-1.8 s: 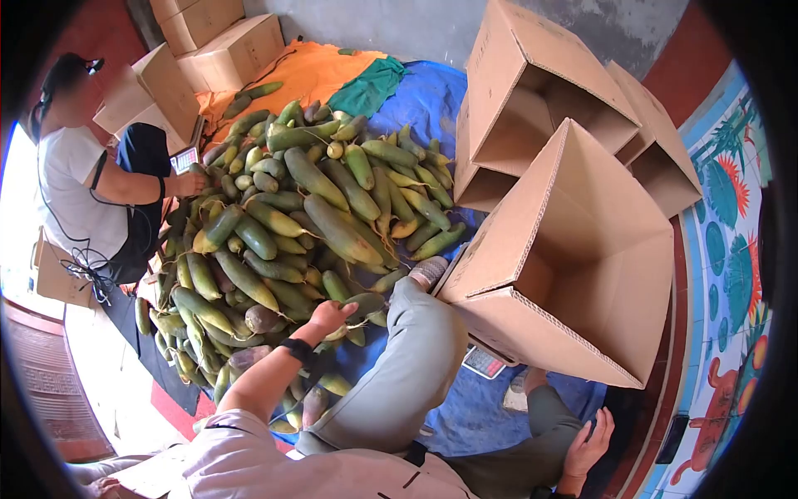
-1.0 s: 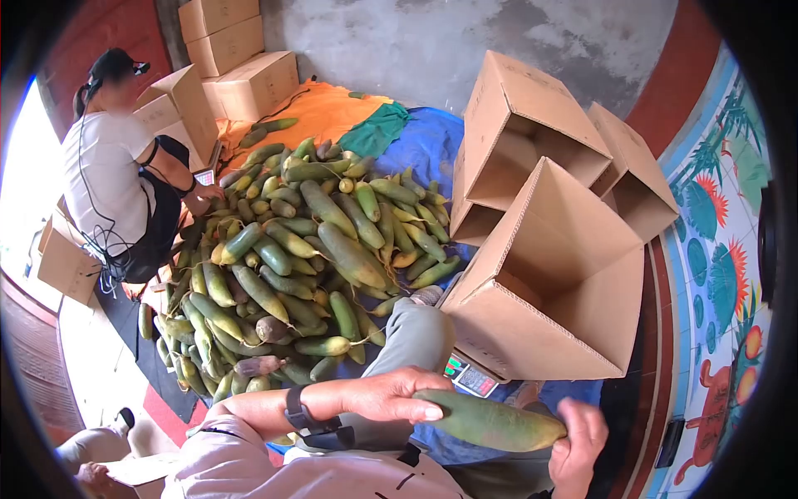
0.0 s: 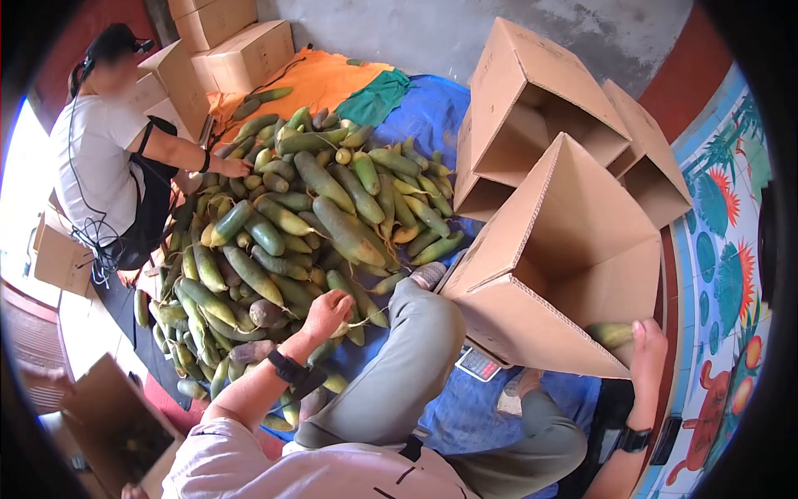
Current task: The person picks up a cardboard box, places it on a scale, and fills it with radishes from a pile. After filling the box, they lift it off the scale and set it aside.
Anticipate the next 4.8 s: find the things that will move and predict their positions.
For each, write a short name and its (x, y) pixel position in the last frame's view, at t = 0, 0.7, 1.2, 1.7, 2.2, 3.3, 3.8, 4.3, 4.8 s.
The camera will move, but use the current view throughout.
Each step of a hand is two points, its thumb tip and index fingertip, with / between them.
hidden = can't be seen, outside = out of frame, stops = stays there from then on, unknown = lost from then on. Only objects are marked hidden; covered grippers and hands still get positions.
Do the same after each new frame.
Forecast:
long green radish: (611, 334) (558, 308) (521, 290) stops
green radish with yellow tip: (318, 330) (318, 330) (320, 327) (390, 272) (318, 287) (407, 301) hidden (678, 354) (613, 330)
left hand: (348, 296)/(352, 304) (352, 328)/(350, 317) (347, 329)/(344, 329) (334, 224)/(339, 251) (276, 212)/(287, 234) (217, 194)/(256, 251) (570, 356)/(586, 372) (513, 331)/(544, 290) (504, 330)/(541, 295)
right hand: (643, 323)/(646, 332) (639, 367)/(638, 356) (617, 415)/(619, 406) (607, 430)/(609, 424) (603, 456)/(605, 450) (585, 451)/(591, 447) (533, 456)/(576, 419) (635, 352)/(654, 335) (592, 345)/(593, 326)

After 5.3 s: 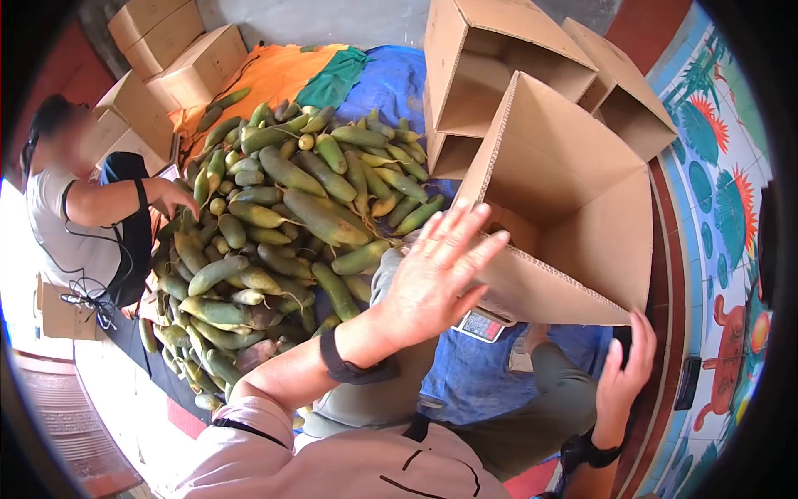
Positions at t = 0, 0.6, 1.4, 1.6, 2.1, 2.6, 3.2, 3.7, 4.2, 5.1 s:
empty cardboard box: hidden outside (576, 495) (574, 495) (559, 495) (580, 482) hidden hidden outside (575, 53)
left hand: (477, 288)/(501, 234) (319, 276)/(319, 261) (448, 284)/(438, 226) (445, 289)/(438, 233) (447, 289)/(447, 242) (444, 293)/(449, 247) (439, 294)/(441, 247) (432, 303)/(431, 252) (428, 293)/(421, 242) (427, 293)/(423, 243)
right hand: (619, 342)/(634, 315) (675, 358)/(683, 349) (593, 483)/(604, 494) (599, 481)/(607, 492) (573, 482)/(568, 489) outside unknown

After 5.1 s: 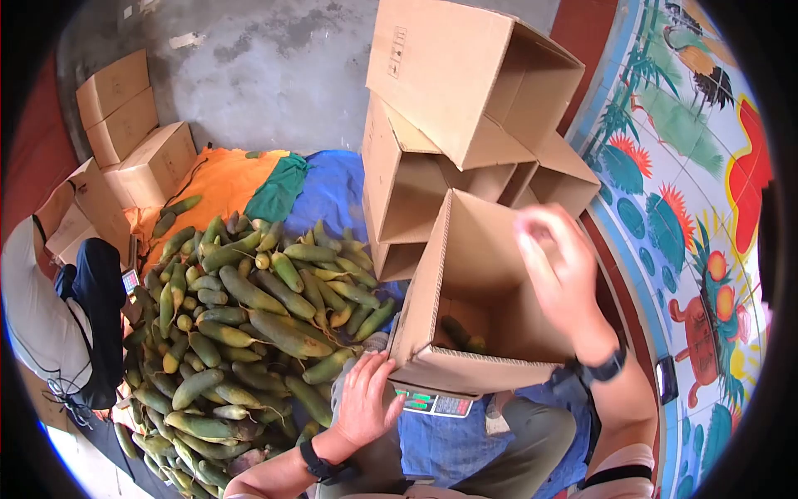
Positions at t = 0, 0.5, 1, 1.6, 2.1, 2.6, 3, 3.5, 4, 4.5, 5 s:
thick green radish: (328, 367) (328, 367) (328, 367) (328, 367) (328, 367) (328, 367) (328, 367) (328, 367) (326, 384) (387, 400) (490, 459)

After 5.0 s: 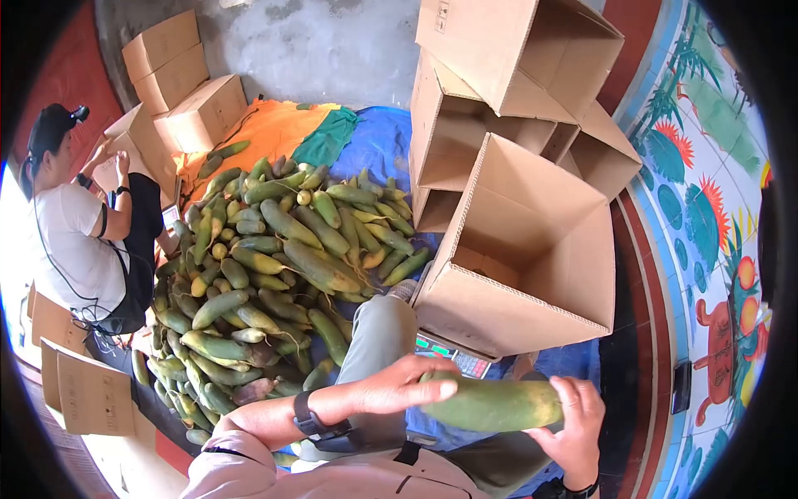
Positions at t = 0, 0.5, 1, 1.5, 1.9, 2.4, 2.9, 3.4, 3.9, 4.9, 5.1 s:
thick green radish: (493, 404) (565, 282) hidden hidden hidden hidden hidden hidden hidden hidden hidden
small green radish: hidden (366, 304) (366, 304) (366, 304) (366, 304) (366, 304) (353, 317) (397, 324) (479, 366) hidden hidden
left hand: (456, 395)/(464, 379) (463, 313)/(475, 266) (463, 311)/(474, 263) (356, 297)/(356, 274) (346, 333)/(344, 325) (356, 330)/(353, 329) (352, 311)/(347, 307) (364, 316)/(367, 309) (410, 345)/(437, 329) (293, 362)/(291, 356) (278, 350)/(273, 345)
right hand: (525, 431)/(557, 383) (583, 299)/(596, 276) (566, 283)/(563, 273) (544, 320)/(549, 295) (538, 324)/(549, 297) (529, 320)/(551, 299) (532, 321)/(551, 296) (449, 398)/(469, 341) (492, 390)/(507, 347) (582, 284)/(582, 280) (587, 321)/(589, 308)

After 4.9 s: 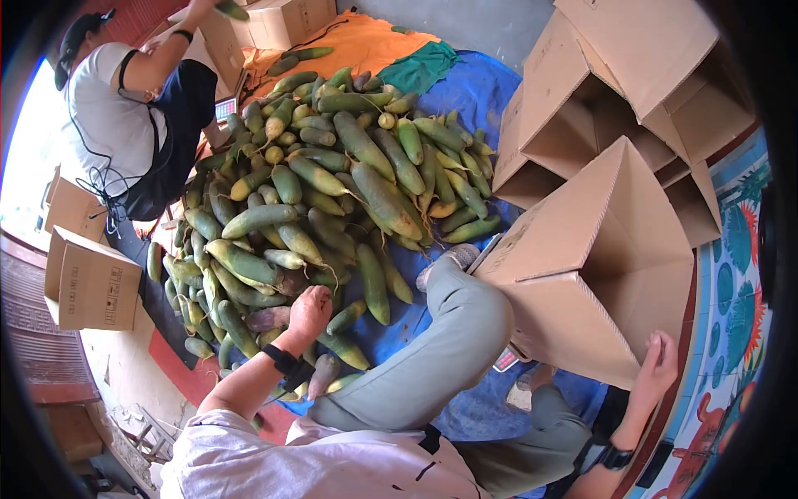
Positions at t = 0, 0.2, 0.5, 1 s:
left hand: (329, 303)/(328, 296) (316, 286)/(312, 279) (298, 284)/(292, 274) (303, 270)/(301, 254)
right hand: (655, 340)/(655, 334) (646, 380)/(652, 368) (631, 415)/(637, 407) (607, 427)/(609, 423)

